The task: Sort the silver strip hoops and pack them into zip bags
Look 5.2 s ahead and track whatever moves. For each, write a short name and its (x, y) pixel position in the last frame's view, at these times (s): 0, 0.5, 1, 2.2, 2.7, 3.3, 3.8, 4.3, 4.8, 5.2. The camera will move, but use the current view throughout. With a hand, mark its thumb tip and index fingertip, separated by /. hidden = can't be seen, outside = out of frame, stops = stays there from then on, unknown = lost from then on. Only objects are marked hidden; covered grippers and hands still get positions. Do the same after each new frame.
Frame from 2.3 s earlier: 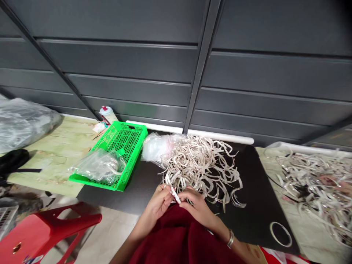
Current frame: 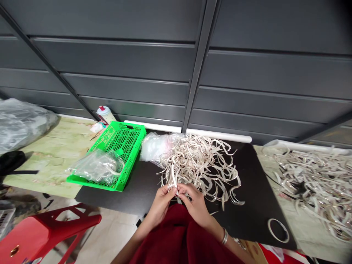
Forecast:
bunch of silver strip hoops: (173, 178) (171, 194) (172, 195) (166, 184) (165, 181) (159, 176) (158, 176) (156, 177) (168, 173) (176, 180)
single silver strip hoop: hidden hidden hidden (172, 205) (176, 199) (174, 195) (174, 195) (174, 195) (174, 195) hidden
single silver strip hoop: hidden hidden hidden hidden hidden hidden hidden hidden (192, 177) (182, 194)
left hand: (178, 189)/(180, 190) (157, 178)/(156, 184) (158, 179)/(155, 185) (170, 194)/(169, 198) (170, 194)/(172, 195) (164, 183)/(167, 184) (164, 182)/(164, 183) (163, 182)/(162, 184) (170, 176)/(173, 178) (175, 183)/(180, 187)
right hand: (181, 193)/(175, 187) (199, 181)/(195, 180) (182, 199)/(179, 200) (181, 209)/(180, 208) (185, 196)/(187, 200) (204, 183)/(202, 185) (215, 177)/(214, 179) unknown

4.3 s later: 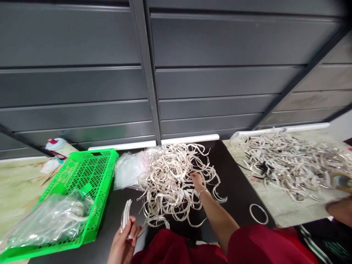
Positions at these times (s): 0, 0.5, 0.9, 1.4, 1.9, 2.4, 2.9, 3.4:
bunch of silver strip hoops: (126, 216) (139, 205) (149, 211) (139, 209) (150, 210) (152, 212) stops
single silver strip hoop: hidden (169, 197) (156, 228) (171, 199) (159, 213) (163, 211) (163, 207) (166, 214)
left hand: (134, 220)/(136, 220) (141, 208)/(147, 208) (148, 215)/(156, 216) (135, 220)/(135, 238) (152, 230)/(158, 239) (156, 231)/(161, 240) (156, 233)/(155, 250) (155, 234)/(154, 249)

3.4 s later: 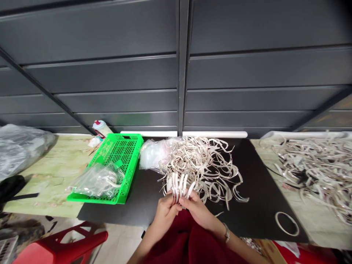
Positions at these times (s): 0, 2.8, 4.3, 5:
bunch of silver strip hoops: (180, 186) (191, 177) (191, 192) (193, 191)
small clear zip bag: hidden (158, 165) (175, 201) (177, 200)
left hand: (181, 203)/(178, 215) (157, 165)/(160, 169) (178, 193)/(178, 194) (174, 190)/(173, 199)
right hand: (180, 198)/(174, 191) (178, 173)/(178, 179) (174, 201)/(173, 200) (179, 197)/(180, 202)

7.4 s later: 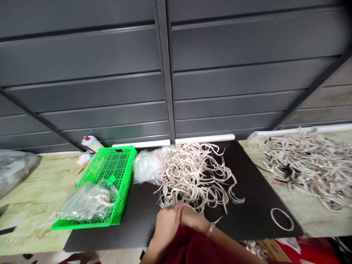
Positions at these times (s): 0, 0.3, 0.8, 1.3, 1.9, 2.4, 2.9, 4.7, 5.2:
bunch of silver strip hoops: hidden (175, 209) (177, 205) (175, 197) (177, 195) (177, 194) (181, 192) hidden hidden
small clear zip bag: hidden (175, 208) (176, 201) (175, 192) (177, 195) (177, 194) (181, 193) hidden hidden
left hand: (178, 207)/(181, 210) (167, 201)/(166, 213) (167, 194)/(165, 200) (162, 184)/(162, 190) (167, 193)/(168, 198) (174, 195)/(176, 197) (169, 190)/(171, 195) unknown
right hand: (171, 218)/(171, 221) (179, 221)/(179, 222) (188, 195)/(187, 200) (186, 190)/(184, 195) (186, 195)/(189, 202) (182, 196)/(180, 192) (195, 190)/(195, 194) (217, 181)/(217, 179) (227, 171)/(231, 170)

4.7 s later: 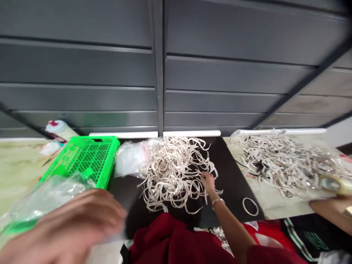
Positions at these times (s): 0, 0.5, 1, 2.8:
right hand: (201, 176)/(201, 174) (211, 167)/(214, 165) (197, 162)/(198, 164) (161, 209)/(162, 208)

